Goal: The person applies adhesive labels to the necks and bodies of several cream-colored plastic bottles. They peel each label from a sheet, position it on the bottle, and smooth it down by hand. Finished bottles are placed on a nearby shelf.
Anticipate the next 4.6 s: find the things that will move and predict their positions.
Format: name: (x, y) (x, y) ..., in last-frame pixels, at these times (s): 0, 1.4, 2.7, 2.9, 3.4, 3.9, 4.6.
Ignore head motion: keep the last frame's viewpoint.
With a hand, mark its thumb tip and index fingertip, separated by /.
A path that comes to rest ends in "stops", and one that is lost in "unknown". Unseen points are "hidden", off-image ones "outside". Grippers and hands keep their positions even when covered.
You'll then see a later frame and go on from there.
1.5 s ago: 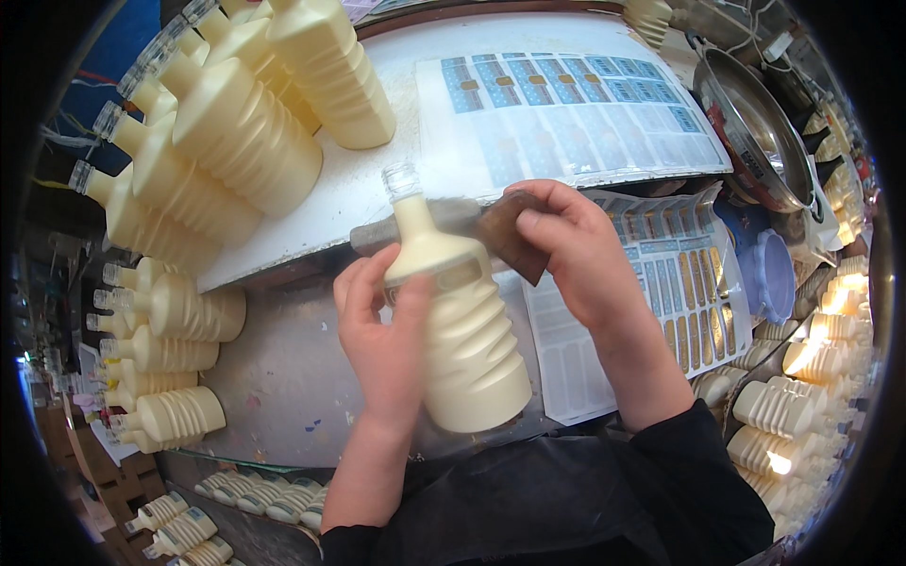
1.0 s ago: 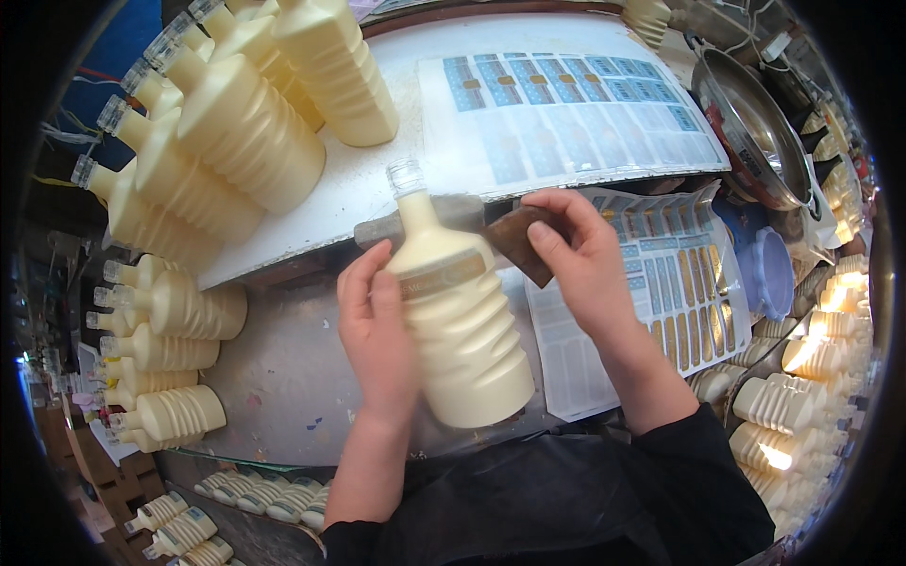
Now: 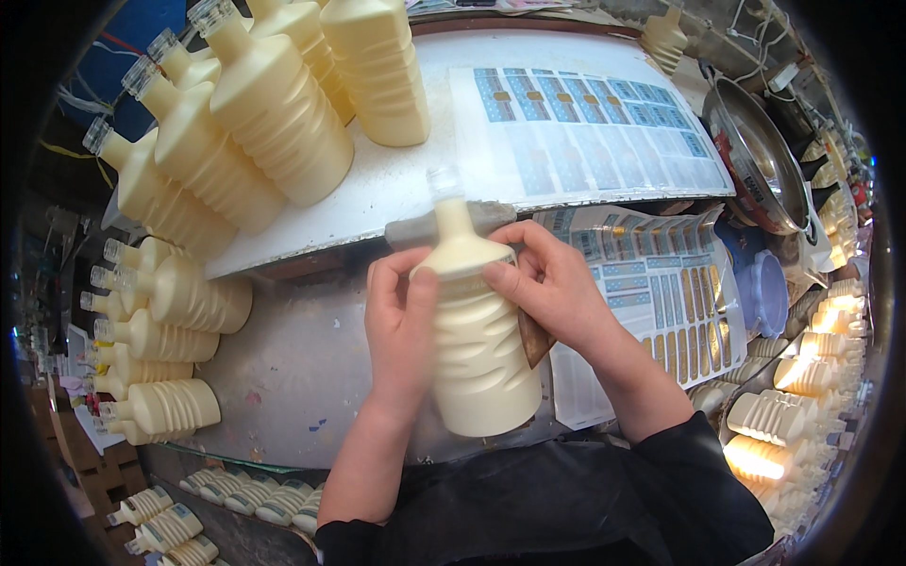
brown flat scraper: (534, 334) (545, 332) (545, 338) (551, 266) (451, 324) (444, 296) (458, 202)
left hand: (426, 271)/(428, 260) (431, 278)/(430, 259) (430, 276)/(425, 258) (418, 276)/(423, 258) (399, 285)/(426, 265) (391, 284)/(424, 263) (387, 283)/(427, 263)
right hand: (484, 274)/(496, 249) (498, 269)/(502, 249) (507, 275)/(505, 249) (553, 246)/(546, 223) (491, 362)/(455, 343) (468, 327)/(433, 299) (463, 235)/(452, 180)

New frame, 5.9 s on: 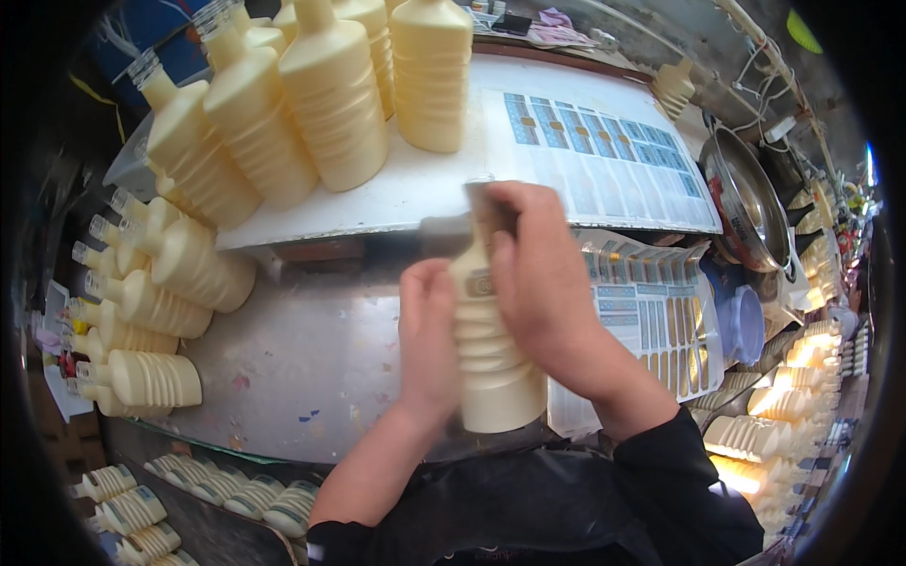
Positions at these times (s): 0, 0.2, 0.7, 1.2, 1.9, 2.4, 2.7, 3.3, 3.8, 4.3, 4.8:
cream ribbed bottle: (490, 323) (490, 322) (491, 319) (486, 323) (484, 323) (482, 310) (484, 307) (486, 318) (485, 314) (478, 314) (471, 315)
brown flat scraper: (488, 219) (499, 230) (508, 225) (513, 228) (538, 233) (544, 246) (547, 254) (554, 270) (525, 225) hidden hidden
left hand: (439, 277)/(450, 266) (461, 275)/(447, 266) (493, 332)/(449, 255) (466, 285)/(428, 253) (444, 281)/(459, 266) (430, 294)/(448, 273) (388, 308)/(403, 266) (487, 345)/(436, 271) (502, 352)/(443, 273) (490, 338)/(425, 272) (484, 371)/(416, 312)
right hand: (498, 242)/(493, 192) (515, 239)/(512, 194) (520, 240)/(523, 193) (529, 241)/(532, 195) (545, 242)/(555, 204) (463, 353)/(452, 329) (446, 323)/(439, 301) (558, 256)/(569, 241) (532, 224)/(548, 201) (511, 289)/(513, 265) (578, 193)/(571, 196)

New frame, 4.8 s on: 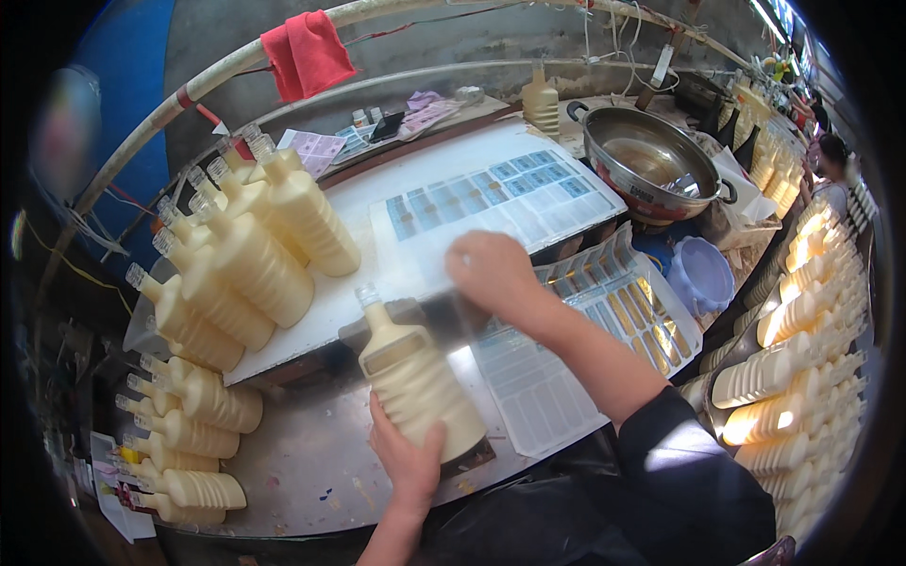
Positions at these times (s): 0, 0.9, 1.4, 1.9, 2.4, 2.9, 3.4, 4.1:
brown flat scraper: hidden (518, 382) (519, 425) (519, 462) (512, 457) (516, 463) stops
blue label with gold emblem: (446, 202) (443, 352) (441, 441) stops
left hand: (440, 422)/(375, 392) (448, 446)/(386, 411) (428, 431)/(391, 406) (418, 432)/(391, 407) (425, 432)/(390, 408) (416, 440)/(392, 407) (427, 433)/(392, 407) (417, 437)/(386, 406)
right hand: (456, 258)/(457, 261) (479, 350)/(468, 344) (503, 430)/(477, 433) (469, 422)/(472, 397) (459, 421)/(472, 381) (464, 423)/(468, 392) (461, 430)/(466, 394) (467, 419)/(462, 389)

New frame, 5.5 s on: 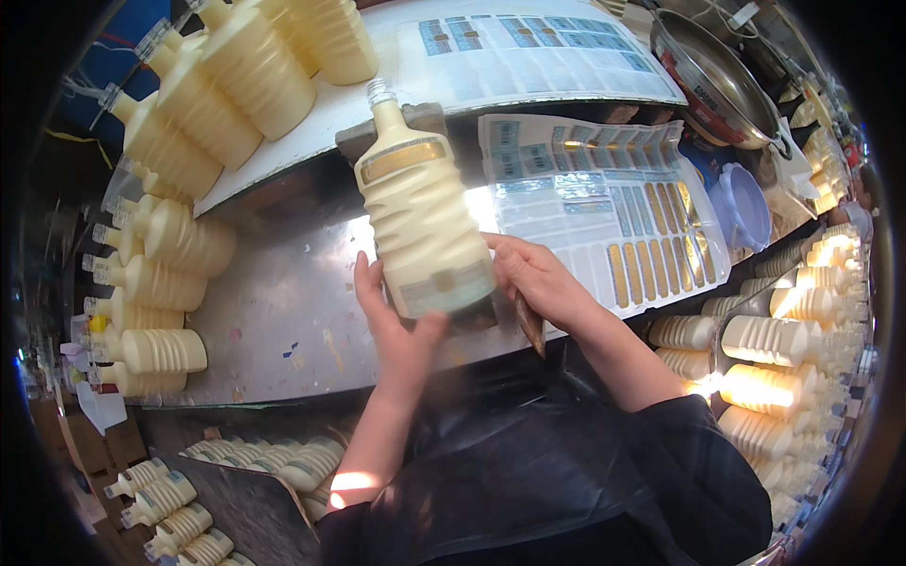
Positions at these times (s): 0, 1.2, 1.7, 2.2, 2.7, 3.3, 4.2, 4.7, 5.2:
brown flat scraper: (529, 323) (526, 336) (528, 363) (546, 327) (540, 330) (542, 327) (527, 337) (511, 258) (498, 268)
blue label with gold emblem: (444, 286) (436, 288) (427, 289) (464, 279) (466, 277) (465, 279) (454, 286) stops
left hand: (440, 301)/(372, 252) (425, 302)/(375, 255) (442, 300)/(389, 254) (460, 297)/(394, 256) (439, 294)/(401, 261) (408, 291)/(396, 259) (413, 288)/(387, 262) (411, 285)/(377, 253) (386, 282)/(382, 255)
right hand: (487, 254)/(467, 236) (488, 260)/(467, 233) (497, 283)/(476, 250) (502, 257)/(483, 240) (485, 272)/(479, 240) (490, 266)/(479, 239) (476, 276)/(475, 236) (512, 243)/(499, 233) (464, 357)/(437, 346)

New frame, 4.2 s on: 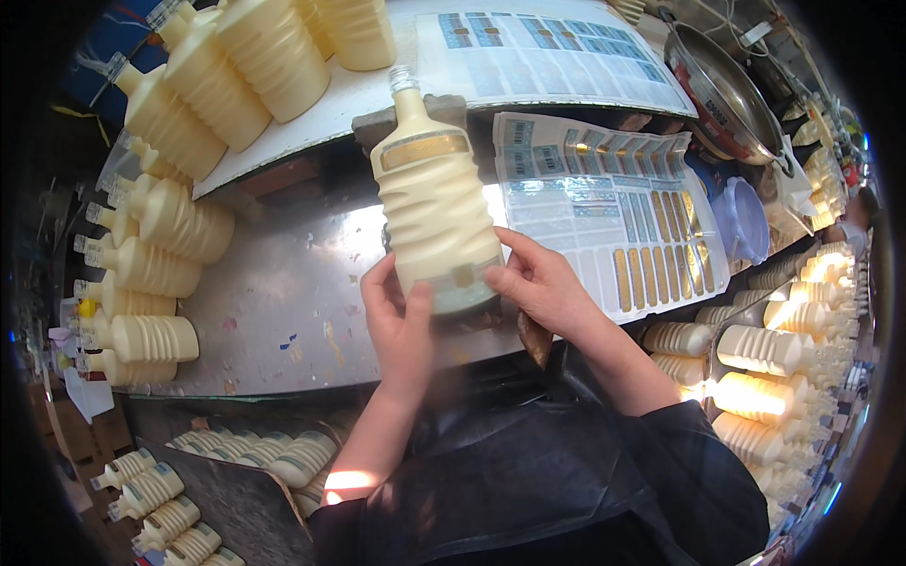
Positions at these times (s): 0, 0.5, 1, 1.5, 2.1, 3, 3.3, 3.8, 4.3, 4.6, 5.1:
brown flat scraper: (534, 337) (523, 256) (512, 266) (498, 276) (508, 304) (525, 294) (520, 295) (513, 299) (491, 315) (491, 311) (483, 298)
left hand: (423, 282)/(395, 255) (420, 279)/(385, 245) (394, 275)/(390, 247) (394, 266)/(381, 235) (403, 278)/(383, 239) (457, 300)/(404, 253) (467, 296)/(414, 252) (462, 302)/(417, 252) (465, 297)/(418, 252) (462, 297)/(416, 253) (474, 301)/(416, 254)
right hand: (486, 273)/(485, 233) (526, 241)/(513, 231) (476, 355)/(450, 343) (497, 286)/(506, 258) (513, 286)/(515, 265) (529, 274)/(522, 251) (516, 286)/(508, 264) (514, 280)/(505, 260) (495, 296)/(487, 275) (490, 294)/(481, 275) (493, 295)/(483, 265)

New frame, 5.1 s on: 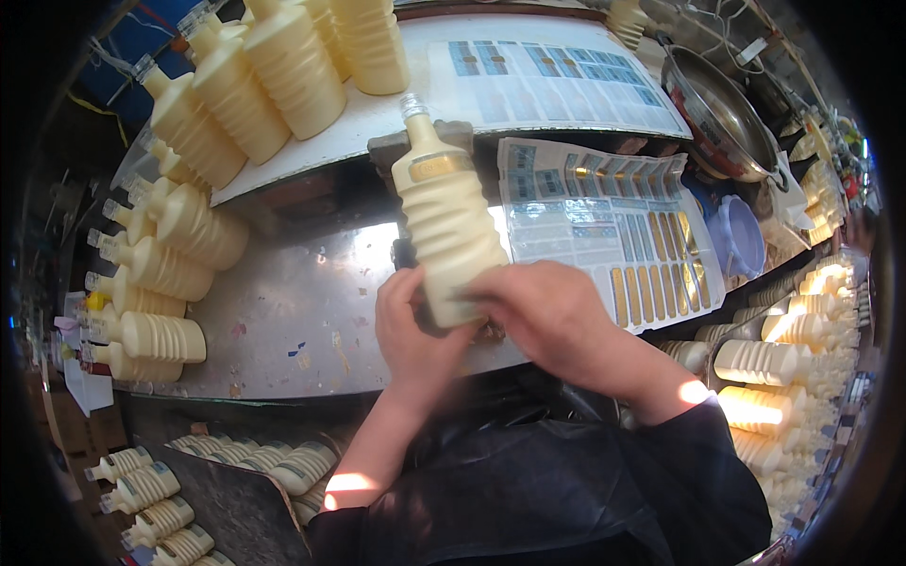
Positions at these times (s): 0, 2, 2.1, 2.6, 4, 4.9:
cream ribbed bottle: (447, 222) (438, 225) (439, 225) (435, 227) (435, 228) (430, 255)
brown flat scraper: (484, 308) (489, 316) (498, 312) (507, 315) (507, 280) (457, 205)
blue label with gold emblem: hidden (459, 301) (459, 301) (458, 301) (455, 299) (472, 332)
left hand: (476, 315)/(423, 269) (439, 291)/(392, 257) (436, 288)/(392, 257) (434, 290)/(392, 263) (397, 290)/(387, 259) (402, 172)/(403, 171)
right hand: (493, 306)/(485, 278) (497, 290)/(507, 273) (503, 287)/(512, 270) (510, 291)/(516, 277) (514, 253)/(514, 244) (472, 216)/(455, 191)

